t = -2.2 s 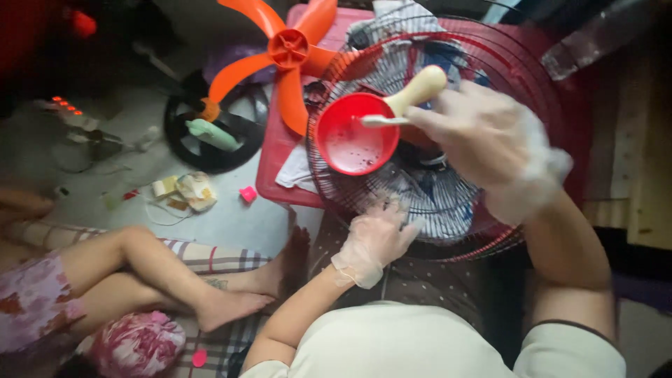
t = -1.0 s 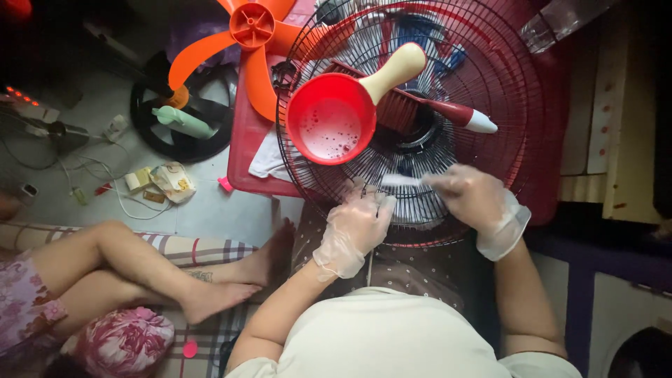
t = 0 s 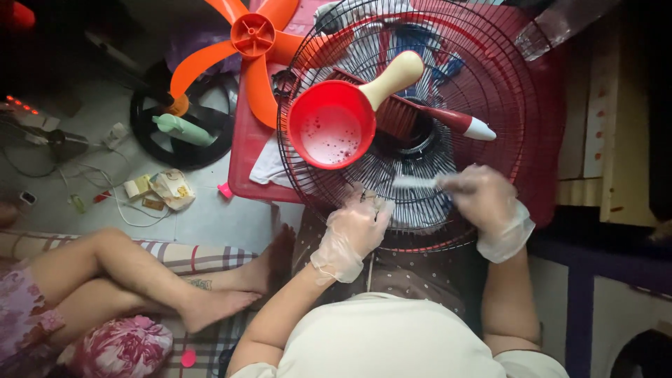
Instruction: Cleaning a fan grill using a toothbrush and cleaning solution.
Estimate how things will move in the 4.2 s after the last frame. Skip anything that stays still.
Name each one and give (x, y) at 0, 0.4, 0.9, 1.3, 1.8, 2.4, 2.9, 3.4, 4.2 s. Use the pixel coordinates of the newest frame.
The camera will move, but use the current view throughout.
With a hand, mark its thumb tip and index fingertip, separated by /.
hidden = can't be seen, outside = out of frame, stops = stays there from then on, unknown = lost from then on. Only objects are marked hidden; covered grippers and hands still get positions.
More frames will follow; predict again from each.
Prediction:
white toothbrush: (424, 183) (435, 170) (437, 174) (441, 153) (428, 171) (431, 163) (438, 163) (427, 159) (348, 128)
black wire fan grill: (406, 124) (409, 121) (410, 124) (410, 124) (411, 122) (410, 124) (412, 123) (412, 122) (420, 122)
left hand: (395, 204)/(375, 213) (399, 205)/(386, 205) (404, 211)/(386, 208) (387, 216)/(388, 209) (397, 208)/(387, 204) (391, 203)/(386, 198) (398, 205)/(388, 205) (393, 212)/(390, 205) (399, 206)/(390, 209)
right hand: (450, 194)/(444, 188) (465, 179)/(453, 176) (469, 168)/(455, 165) (468, 169)/(450, 165) (460, 187)/(445, 184) (457, 183)/(444, 179) (465, 186)/(450, 183) (456, 185)/(431, 172) (371, 124)/(373, 116)

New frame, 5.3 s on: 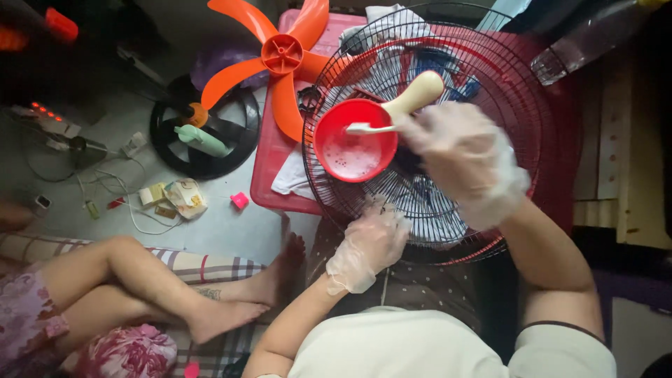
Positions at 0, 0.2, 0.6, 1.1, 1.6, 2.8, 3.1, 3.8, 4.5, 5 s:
white toothbrush: (376, 129) (431, 149) (423, 184) (427, 183) (435, 185) (434, 188) (430, 195) (433, 184) stops
black wire fan grill: (428, 136) (420, 138) (421, 142) (420, 142) (419, 143) (419, 143) (413, 143) (410, 149) (424, 137) (420, 138)
left hand: (422, 228)/(400, 226) (409, 227)/(398, 218) (404, 225)/(395, 225) (412, 216)/(393, 223) (403, 223)/(393, 221) (408, 219)/(395, 225) (403, 224)/(391, 223) (394, 211)/(386, 220) (412, 218)/(400, 223) (415, 218)/(397, 224)
right hand: (420, 133)/(406, 126) (460, 166)/(447, 154) (452, 210)/(435, 195) (450, 202)/(442, 195) (457, 208)/(448, 200) (454, 209)/(444, 204) (455, 210)/(448, 202) (469, 186)/(465, 178) (460, 193)/(452, 190) (472, 188)/(455, 190)

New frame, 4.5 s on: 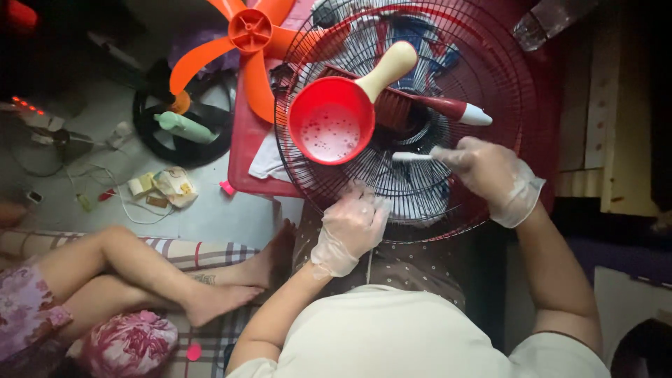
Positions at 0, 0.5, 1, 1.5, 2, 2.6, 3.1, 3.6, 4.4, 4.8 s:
white toothbrush: (420, 156) (413, 161) (354, 144) (426, 166) (416, 180) (425, 166) (420, 174) (424, 175) (431, 165) (406, 173)
left hand: (391, 201)/(379, 206) (393, 201)/(377, 207) (396, 202)/(380, 205) (382, 203)/(380, 203) (386, 204)/(380, 204) (399, 213)/(382, 196) (407, 211)/(379, 197) (402, 213)/(378, 198) stops
right hand: (445, 174)/(438, 170) (453, 168)/(435, 171) (384, 127)/(380, 125) (453, 175)/(444, 165) (446, 186)/(435, 177) (447, 183)/(438, 174) (441, 184)/(436, 175) (449, 186)/(440, 178) (461, 180)/(444, 176) (437, 187)/(420, 175)

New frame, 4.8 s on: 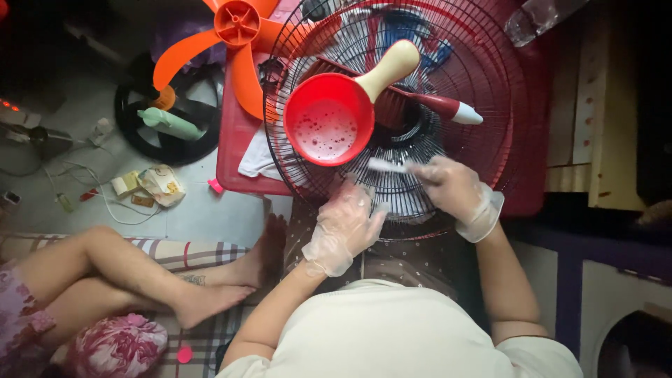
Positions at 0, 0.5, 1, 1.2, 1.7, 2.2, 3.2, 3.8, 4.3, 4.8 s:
white toothbrush: (397, 168) (398, 176) (398, 179) (412, 151) (415, 147) (398, 182) (407, 183) (382, 140) (352, 88) (413, 108)
black wire fan grill: (393, 114) (397, 110) (395, 107) (392, 108) (399, 112) (406, 110) (402, 104) (392, 110) (379, 100) (373, 104)
left hand: (393, 205)/(367, 190) (408, 216)/(372, 192) (437, 228)/(395, 204) (445, 221)/(400, 205) (411, 237)/(396, 211) (390, 233)/(381, 208) (414, 219)/(403, 203) (398, 188)/(396, 189) (382, 199)/(374, 204) (375, 202)/(368, 206)
right hand: (428, 181)/(410, 170) (430, 175)/(409, 168) (429, 172)/(418, 168) (445, 162)/(423, 156) (446, 167)/(424, 159) (433, 181)/(410, 178) (447, 178)/(425, 176) (344, 96)/(347, 92) (400, 82)/(379, 72) (451, 134)/(440, 117)

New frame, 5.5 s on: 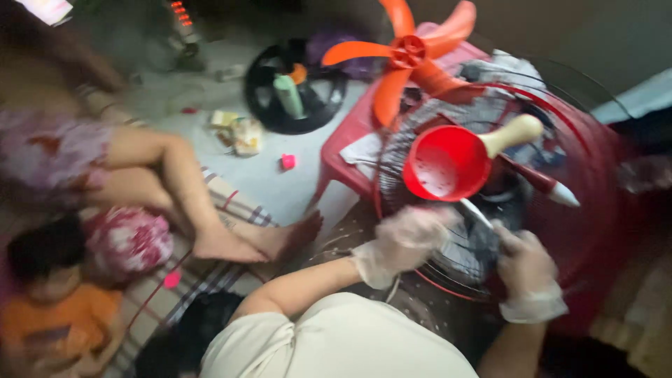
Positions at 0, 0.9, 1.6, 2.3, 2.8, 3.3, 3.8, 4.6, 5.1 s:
white toothbrush: (481, 217) (462, 213) (460, 210) (466, 217) (468, 219) (472, 229) (467, 238) (480, 228) (521, 186)
black wire fan grill: (494, 187) (495, 180) (489, 169) (486, 174) (489, 171) (490, 186) (496, 185) (490, 182) (504, 185)
red scoop with cream handle: (449, 162) (450, 143) (442, 116) (438, 135) (442, 132) (444, 149) (442, 151) (437, 151) (451, 152)
left hand: (444, 236)/(447, 229) (448, 165)/(430, 136) (437, 161)/(396, 112) (433, 177)/(399, 131) (432, 179)/(402, 135) (438, 185)/(401, 141) (437, 188)/(403, 147) (433, 194)/(399, 155) (437, 195)/(408, 153)
right hand: (503, 246)/(500, 239) (475, 245)/(475, 226) (479, 247)/(468, 227) (482, 244)/(476, 233) (482, 250)/(484, 232) (493, 255)/(487, 243) (501, 266)/(480, 247) (493, 253)/(485, 245) (565, 204)/(560, 193)

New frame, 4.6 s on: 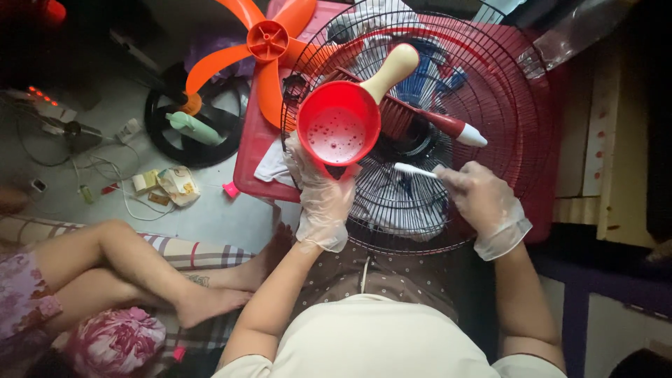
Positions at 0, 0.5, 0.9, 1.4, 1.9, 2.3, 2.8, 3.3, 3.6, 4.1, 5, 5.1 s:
white toothbrush: (422, 172) (415, 128) (345, 122) (425, 155) (416, 178) (402, 199) (408, 182) (411, 176) (404, 192) (417, 169) (420, 174) (420, 177)
right hand: (443, 191)/(433, 186) (461, 129)/(451, 121) (366, 116)/(372, 116) (459, 168)/(443, 157) (443, 197)/(432, 187) (434, 201)/(421, 195) (438, 194)/(424, 186) (444, 194)/(426, 182) (437, 198)/(422, 191) (447, 193)/(433, 183) (447, 191)/(439, 182) (446, 193)/(440, 185)

